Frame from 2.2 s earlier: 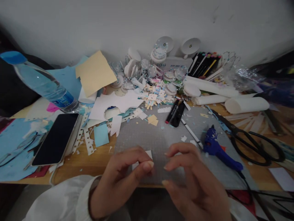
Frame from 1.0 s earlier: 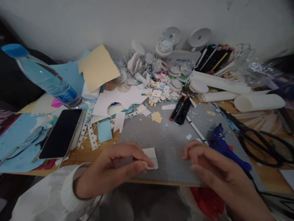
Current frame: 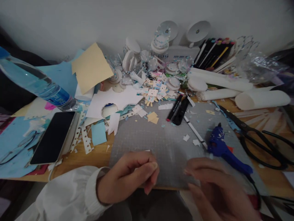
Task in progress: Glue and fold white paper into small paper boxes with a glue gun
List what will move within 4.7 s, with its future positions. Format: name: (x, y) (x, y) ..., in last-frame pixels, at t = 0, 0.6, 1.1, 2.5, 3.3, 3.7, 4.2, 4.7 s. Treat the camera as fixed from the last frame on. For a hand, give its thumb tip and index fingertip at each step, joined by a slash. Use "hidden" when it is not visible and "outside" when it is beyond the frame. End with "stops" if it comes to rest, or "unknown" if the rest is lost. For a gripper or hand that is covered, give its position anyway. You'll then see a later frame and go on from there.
blue hot glue gun: (224, 150) (224, 150) (224, 150) (224, 150) (224, 150) (224, 150) (222, 150) (251, 143)
left hand: (157, 162)/(151, 184) (154, 173)/(138, 197) (148, 173)/(134, 195) (148, 172)/(146, 182) (140, 178)/(148, 171) (117, 134)/(123, 160) (137, 182)/(144, 173) (148, 171)/(151, 152)
right hand: (190, 181)/(193, 175) (156, 172)/(149, 177) (147, 166)/(144, 173) (168, 145)/(163, 146) (180, 147)/(174, 144) (198, 165)/(191, 157) (223, 158)/(228, 151) (232, 159)/(239, 160)

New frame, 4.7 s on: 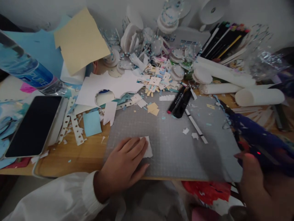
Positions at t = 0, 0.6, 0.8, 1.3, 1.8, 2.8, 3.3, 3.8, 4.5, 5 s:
small folded white paper: (146, 147) (146, 147) (146, 147) (146, 147) (146, 147) (146, 147) (141, 146) (150, 152) (153, 146) (152, 144)
blue hot glue gun: (262, 140) (187, 152) (179, 149) (174, 146) (175, 149) (191, 166) (232, 139) (223, 136) stops
left hand: (146, 164)/(150, 145) (138, 161)/(145, 147) (138, 160)/(145, 146) (138, 158)/(144, 147) (138, 157)/(144, 147) (137, 160)/(145, 149) (138, 144)/(142, 138) (156, 147)/(150, 146) (153, 138)/(152, 134) (153, 138)/(151, 134)
right hand: (233, 153)/(238, 155) (181, 156)/(185, 151) (176, 152)/(179, 150) (173, 149)/(176, 147) (174, 151)/(178, 148) (188, 165)/(192, 158) (224, 147)/(229, 139) (242, 151)/(236, 148) (156, 124)/(163, 138) (157, 126)/(163, 139)

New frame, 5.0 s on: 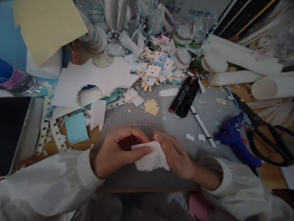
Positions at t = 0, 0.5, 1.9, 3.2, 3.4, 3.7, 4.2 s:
small folded white paper: (150, 156) (149, 157) (143, 159) (148, 138) (148, 137) (147, 138) (147, 147)
left hand: (150, 150)/(148, 146) (152, 153)/(152, 147) (149, 147)/(149, 145) (141, 128)/(139, 132) (141, 128)/(139, 132) (144, 130)/(140, 135) (146, 136)/(143, 135)
right hand: (155, 135)/(163, 151) (156, 138)/(161, 153) (144, 157)/(160, 167) (163, 149)/(157, 144) unknown

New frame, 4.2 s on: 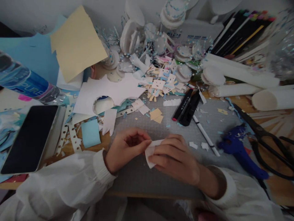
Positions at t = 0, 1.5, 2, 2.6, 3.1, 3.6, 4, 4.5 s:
blue hot glue gun: (241, 152) hidden (248, 148) (243, 173) (189, 166) (182, 167) (184, 170) (195, 173)
left hand: (153, 142)/(150, 141) (144, 186)/(154, 163) unknown

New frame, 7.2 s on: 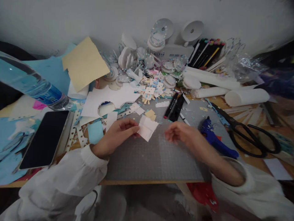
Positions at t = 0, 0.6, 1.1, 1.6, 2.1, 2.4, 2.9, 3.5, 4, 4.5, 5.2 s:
small folded white paper: (147, 128) (145, 127) (146, 137) (145, 135) (141, 132) (142, 135) (143, 137) (143, 139) (143, 138) (142, 137) (139, 142)
left hand: (141, 127)/(139, 129) (138, 127)/(135, 124) (144, 140)/(142, 149) (144, 139)/(145, 153) (143, 137)/(148, 136) (141, 135)/(142, 134) (146, 140)/(143, 138) (148, 142)/(145, 137) (148, 142)/(146, 139) (149, 145)/(146, 140) (144, 135)/(143, 142)
right hand: (177, 123)/(168, 135) (149, 137)/(152, 146) (152, 141)/(150, 149) (158, 138)/(151, 146) (154, 135)/(155, 143) (150, 144)/(151, 149) (152, 137)/(145, 150) (150, 139)/(146, 151) (149, 138)/(148, 147) (145, 141)/(146, 146) (143, 150)/(143, 151)

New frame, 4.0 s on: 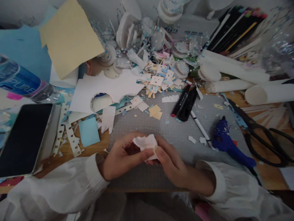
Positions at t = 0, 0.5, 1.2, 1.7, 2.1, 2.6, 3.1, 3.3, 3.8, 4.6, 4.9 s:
small folded white paper: (147, 146) (146, 144) (142, 150) (142, 147) (150, 144) (153, 148) (152, 148) (152, 148) (152, 144) (153, 143) (154, 143)
left hand: (154, 153)/(151, 147) (156, 157)/(151, 149) (150, 143)/(147, 150) (148, 145)/(145, 149) (148, 147)/(145, 160) (150, 152)/(144, 165) (152, 150)/(147, 153) (152, 150)/(145, 152) (153, 148)/(148, 149) (150, 143)/(146, 145) (151, 144)/(147, 145)
right hand: (155, 148)/(153, 158) (150, 148)/(151, 153) (147, 161)/(146, 160) (145, 160)/(143, 166) (153, 156)/(154, 169) (151, 159)/(147, 175) (157, 157)/(161, 171) (158, 148)/(158, 151) (156, 143)/(164, 147) (157, 139)/(159, 141) (158, 140)/(159, 139)

